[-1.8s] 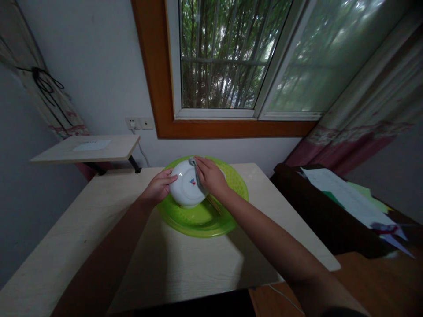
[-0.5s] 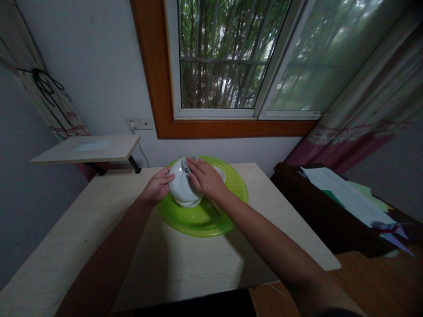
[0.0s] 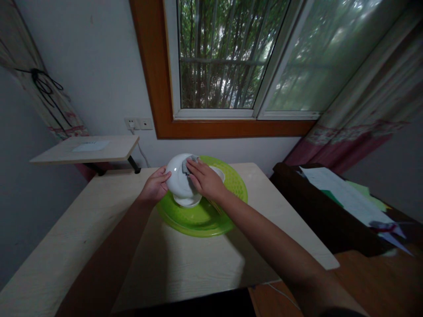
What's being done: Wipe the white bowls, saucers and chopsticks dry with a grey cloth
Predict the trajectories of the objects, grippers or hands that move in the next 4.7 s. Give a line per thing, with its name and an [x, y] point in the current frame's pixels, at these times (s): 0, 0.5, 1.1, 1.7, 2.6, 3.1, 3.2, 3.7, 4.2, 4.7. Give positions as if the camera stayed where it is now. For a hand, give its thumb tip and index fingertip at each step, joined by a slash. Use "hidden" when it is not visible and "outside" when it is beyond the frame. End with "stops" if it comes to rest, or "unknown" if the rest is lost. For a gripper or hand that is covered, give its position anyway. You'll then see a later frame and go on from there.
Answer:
grey cloth: [188, 166] [189, 164] [183, 168] [201, 165] [187, 169] [185, 177] [185, 175] [193, 173] [194, 173] [187, 173]
left hand: [173, 173]/[174, 167] [171, 172]/[173, 165] [178, 178]/[179, 171] [173, 175]/[175, 169] [171, 172]/[172, 167] [169, 171]/[170, 166] stops
right hand: [191, 177]/[185, 165] [190, 176]/[186, 163] [188, 179]/[177, 169] [204, 164]/[199, 157] [191, 176]/[184, 167] [190, 184]/[181, 179] [190, 182]/[181, 175] [196, 176]/[186, 165] [195, 179]/[183, 169] [193, 178]/[187, 173]

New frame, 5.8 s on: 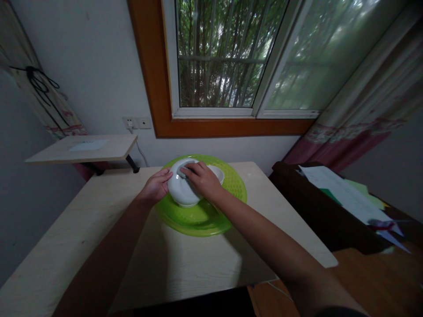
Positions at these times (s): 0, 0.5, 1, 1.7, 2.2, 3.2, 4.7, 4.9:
white saucer with red and blue mark: [186, 181] [181, 175] [183, 178] [182, 178] [181, 177] [179, 174] stops
grey cloth: [182, 172] [184, 175] [184, 170] [177, 168] [186, 170] [183, 175] [170, 181] [170, 174]
left hand: [174, 174]/[177, 168] [167, 170]/[169, 165] [169, 171]/[171, 167] [169, 171]/[172, 166] [167, 170]/[168, 167] [164, 169]/[165, 165] stops
right hand: [188, 177]/[181, 170] [188, 183]/[182, 177] [190, 177]/[183, 170] [184, 186]/[175, 175] [190, 177]/[187, 175] [188, 185]/[183, 184] [181, 199]/[169, 190] [179, 192]/[168, 182]

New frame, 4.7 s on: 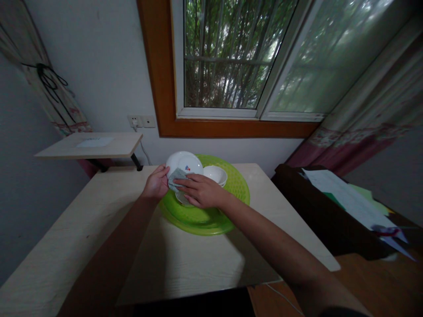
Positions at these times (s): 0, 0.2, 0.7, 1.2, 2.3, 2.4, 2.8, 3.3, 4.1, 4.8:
grey cloth: [176, 179] [176, 173] [183, 183] [181, 169] [194, 165] [196, 164] [198, 164] [195, 165] [190, 174] [184, 175]
right hand: [186, 197]/[175, 188] [184, 190]/[173, 180] [190, 191]/[185, 189] [190, 185]/[180, 176] [198, 171]/[193, 161] [200, 170]/[194, 160] [203, 168]/[198, 159] [202, 174]/[193, 169] [198, 182]/[190, 180] [194, 186]/[184, 182]

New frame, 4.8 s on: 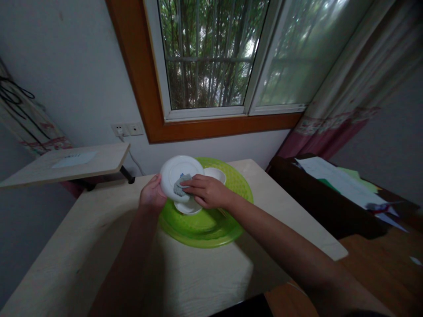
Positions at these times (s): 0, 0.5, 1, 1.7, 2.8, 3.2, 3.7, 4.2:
white saucer with red and blue mark: [182, 179] [180, 178] [183, 183] [184, 187] [181, 189] stops
grey cloth: [182, 185] [198, 171] [203, 169] [198, 166] [191, 167] [181, 169] [199, 180] [186, 172]
left hand: [163, 175]/[166, 172] [162, 175]/[165, 171] [166, 177]/[169, 174] [170, 177]/[171, 172] [178, 184]/[172, 170] [177, 184]/[170, 173] [176, 184]/[169, 173] [172, 181]/[169, 172]
right hand: [194, 196]/[182, 193] [203, 170]/[196, 167] [208, 164]/[200, 163] [203, 169]/[196, 165] [196, 178]/[191, 168] [185, 183]/[178, 173] [205, 188]/[198, 183] [192, 184]/[183, 173]

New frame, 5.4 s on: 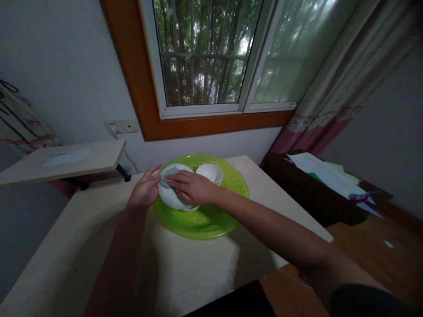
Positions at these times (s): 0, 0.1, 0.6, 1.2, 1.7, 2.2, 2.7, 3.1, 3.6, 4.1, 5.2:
grey cloth: [168, 176] [171, 173] [168, 172] [169, 170] [168, 176] [176, 172] [174, 185] [189, 178] [171, 183] [171, 201] [189, 167]
left hand: [163, 177]/[162, 165] [163, 177]/[161, 165] [163, 176]/[161, 165] [161, 176]/[162, 165] [152, 169]/[162, 165] [159, 173]/[163, 165] [165, 177]/[166, 169] stops
right hand: [178, 191]/[165, 185] [180, 186]/[167, 179] [176, 185]/[165, 179] [175, 185]/[165, 178] [175, 189]/[165, 183] [181, 183]/[171, 176] [186, 198]/[172, 192] [194, 187]/[187, 181] [181, 193]/[167, 185] [182, 212]/[169, 207] [187, 162]/[183, 163]

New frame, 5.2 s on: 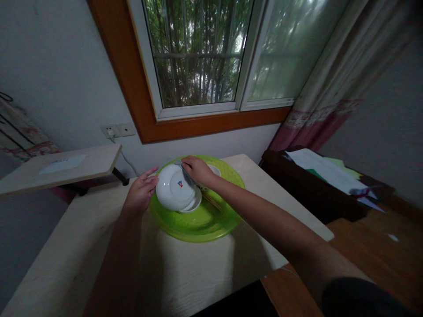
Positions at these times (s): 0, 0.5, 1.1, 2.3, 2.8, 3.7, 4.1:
white saucer with red and blue mark: [175, 187] [175, 185] [174, 183] [177, 181] [176, 181] [170, 176] [173, 178]
grey cloth: [184, 169] [180, 165] [193, 168] [185, 161] [175, 167] [192, 173] [185, 181]
left hand: [161, 179]/[158, 169] [159, 180]/[154, 171] [153, 179]/[146, 177] [174, 183]/[162, 174] [171, 179]/[160, 173] [157, 174]/[157, 169] [164, 175]/[164, 169]
right hand: [182, 164]/[179, 166] [180, 166]/[174, 162] [188, 164]/[187, 159] [185, 163]/[180, 157] [182, 177]/[171, 170] [199, 184]/[188, 176] [195, 191]/[183, 185]

